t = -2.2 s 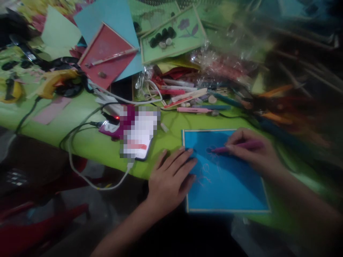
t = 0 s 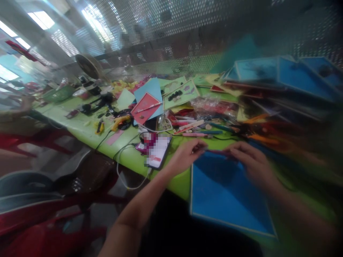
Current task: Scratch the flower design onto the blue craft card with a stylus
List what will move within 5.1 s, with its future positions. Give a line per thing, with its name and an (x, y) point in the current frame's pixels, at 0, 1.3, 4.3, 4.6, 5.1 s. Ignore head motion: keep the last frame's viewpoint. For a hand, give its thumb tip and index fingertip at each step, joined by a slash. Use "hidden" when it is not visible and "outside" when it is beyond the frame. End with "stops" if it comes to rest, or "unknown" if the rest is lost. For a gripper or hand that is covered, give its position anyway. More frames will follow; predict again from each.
purple marker: (221, 152) (219, 156) (205, 139) stops
red marker: hidden hidden hidden (253, 148) (244, 162)
left hand: (204, 150)/(207, 147) (214, 157)/(213, 156) (200, 161)/(199, 168) (196, 172)/(197, 178) (194, 176)/(197, 182)

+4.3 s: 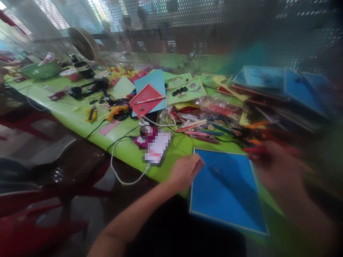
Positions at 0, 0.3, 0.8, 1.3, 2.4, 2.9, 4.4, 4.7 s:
red marker: hidden (255, 151) (245, 165) (238, 165) (238, 165) (240, 166) (238, 166) (237, 166)
left hand: (201, 161)/(199, 167) (198, 171)/(198, 178) (195, 175)/(197, 181) (195, 176)/(200, 179) (196, 176)/(199, 177) (196, 176)/(199, 177) (191, 175)/(199, 173) (193, 176)/(200, 173)

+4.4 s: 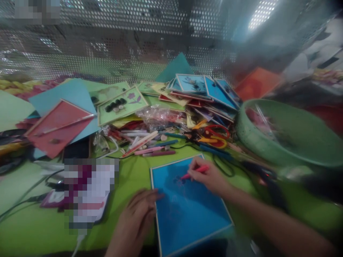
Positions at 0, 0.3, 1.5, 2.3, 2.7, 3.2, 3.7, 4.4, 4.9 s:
red marker: (196, 172) (195, 172) (196, 168) (202, 176) (199, 183) (182, 165) (158, 158) stops
stack of framed craft cards: (199, 93) (199, 93) (199, 93) (199, 93) (199, 93) (199, 93) (199, 93) (200, 85) (201, 81)
left hand: (153, 208)/(162, 200) (155, 209)/(162, 200) (148, 204)/(154, 206) (173, 177)/(173, 182) (180, 181)/(180, 184) (159, 171)/(165, 175) (146, 159)/(152, 152) (178, 116)/(188, 110) (184, 97)/(187, 98)
right hand: (186, 171)/(193, 175) (186, 172)/(193, 175) (189, 170)/(188, 170) (201, 174)/(199, 174) (196, 183)/(196, 185) (204, 167)/(196, 155) (207, 126)/(203, 128) (204, 111)/(197, 101) (206, 121)/(198, 110)

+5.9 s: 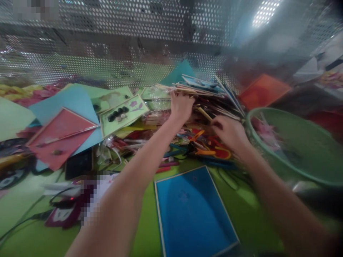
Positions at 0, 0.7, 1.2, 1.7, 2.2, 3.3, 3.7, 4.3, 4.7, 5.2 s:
light orange marker: hidden hidden hidden (229, 141) (232, 190) (204, 188) (202, 189) stops
stack of framed craft cards: (204, 88) (204, 90) (205, 96) (203, 99) stops
left hand: (190, 102)/(194, 103) (189, 105)/(193, 105) (187, 119)/(194, 113) (210, 135)/(212, 134) (204, 194)/(199, 197) (161, 245)/(167, 242) (161, 246)/(165, 244) stops
right hand: (215, 126)/(211, 124) (208, 136)/(207, 129) (214, 135)/(211, 135) (219, 143)/(216, 138) (233, 186)/(224, 190) (194, 189)/(199, 189) (192, 189)/(197, 190) stops

